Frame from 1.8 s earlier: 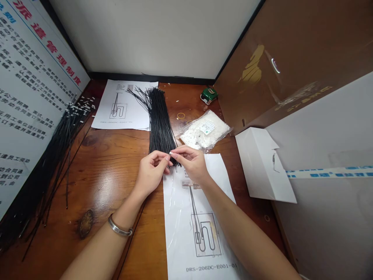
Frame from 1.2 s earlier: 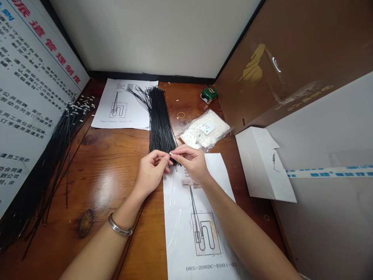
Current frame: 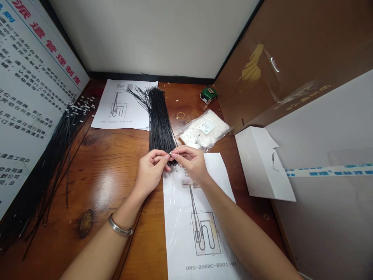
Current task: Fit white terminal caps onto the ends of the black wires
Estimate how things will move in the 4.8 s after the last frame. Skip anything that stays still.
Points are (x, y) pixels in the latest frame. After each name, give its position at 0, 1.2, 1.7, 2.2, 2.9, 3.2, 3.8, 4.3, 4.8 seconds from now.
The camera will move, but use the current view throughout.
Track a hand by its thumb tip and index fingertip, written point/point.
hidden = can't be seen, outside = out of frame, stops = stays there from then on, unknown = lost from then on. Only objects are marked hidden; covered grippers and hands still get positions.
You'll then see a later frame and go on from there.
thin black wire: (140, 215) (140, 216) (141, 214) (141, 214) (141, 214) (142, 214) (149, 215) stops

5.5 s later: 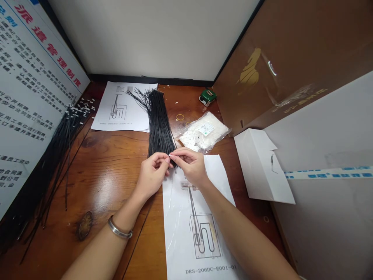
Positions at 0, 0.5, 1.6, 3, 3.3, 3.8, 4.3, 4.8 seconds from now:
thin black wire: (147, 217) (121, 220) hidden hidden hidden hidden hidden hidden
small white terminal cap: (169, 156) (152, 142) hidden hidden hidden hidden hidden hidden
thin black wire: hidden hidden hidden (172, 144) (173, 145) (172, 165) (175, 183) (185, 189)
left hand: (171, 158)/(170, 160) (146, 157)/(148, 148) (147, 159)/(149, 157) (178, 176)/(187, 178) (175, 177)/(191, 169) (170, 167)/(179, 165) (174, 177)/(183, 182) (169, 168)/(175, 166)
right hand: (172, 156)/(171, 156) (204, 137)/(201, 138) (199, 139)/(196, 140) (180, 161)/(176, 160) (182, 159)/(182, 160) (180, 171)/(181, 173) (179, 160)/(179, 160) (179, 158)/(179, 159)

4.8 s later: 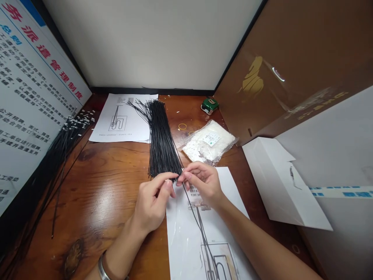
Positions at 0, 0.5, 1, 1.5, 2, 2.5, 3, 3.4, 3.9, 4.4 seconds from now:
thin black wire: (193, 212) (181, 220) (189, 221) (186, 222) (177, 230) (177, 207) (170, 226) (171, 234) (167, 230) (170, 229)
small white terminal cap: (184, 171) (183, 168) (179, 169) (183, 171) (182, 171) (186, 168) (190, 164) (186, 165) (183, 170) (183, 170)
left hand: (172, 185)/(180, 182) (171, 180)/(181, 186) (168, 180)/(177, 180) (171, 178)/(179, 184) (184, 198)/(186, 205) (185, 200)/(184, 197) (187, 211)/(182, 199) (188, 225)/(190, 207) (186, 192)/(186, 193) (187, 190)/(187, 193)
right hand: (184, 173)/(185, 174) (185, 170)/(183, 170) (181, 172)/(180, 170) (184, 175)/(183, 174) (181, 173)/(181, 174) (188, 169)/(187, 168) (192, 166)/(192, 166) (188, 167)/(187, 166) (186, 174)/(185, 172) (187, 172)/(186, 171)

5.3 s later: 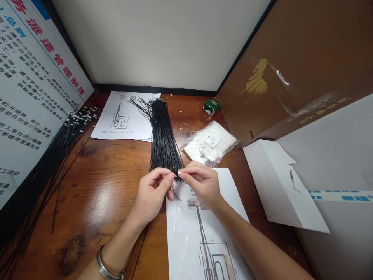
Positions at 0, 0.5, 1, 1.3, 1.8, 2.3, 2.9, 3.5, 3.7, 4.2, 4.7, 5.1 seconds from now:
thin black wire: (146, 232) (148, 233) (153, 232) (157, 232) (155, 233) (152, 233) (144, 236) (144, 237) (156, 232) (145, 235) (162, 233) (162, 233)
left hand: (175, 174)/(174, 180) (177, 172)/(176, 173) (180, 171)/(180, 176) (178, 171)/(179, 176) (176, 171)/(177, 176) (178, 171)/(177, 173) (177, 171)/(178, 176) (180, 173)/(178, 174) (179, 172)/(176, 176) (177, 172)/(182, 176) (179, 171)/(181, 174) (178, 172)/(180, 177)

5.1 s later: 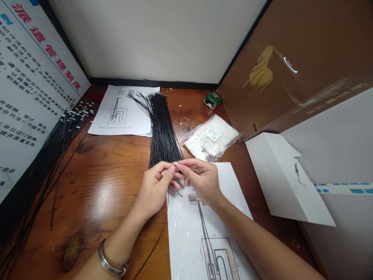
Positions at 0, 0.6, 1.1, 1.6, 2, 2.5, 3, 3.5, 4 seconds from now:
thin black wire: (162, 229) (161, 230) (161, 231) (154, 231) (153, 231) (156, 230) stops
right hand: (179, 166)/(176, 165) (179, 168)/(177, 166) (177, 169)/(175, 166) (178, 170)/(175, 168) (177, 170)/(175, 169) (178, 167)/(175, 166) (178, 168)/(178, 169) (178, 170)/(179, 171) (177, 171)/(179, 172)

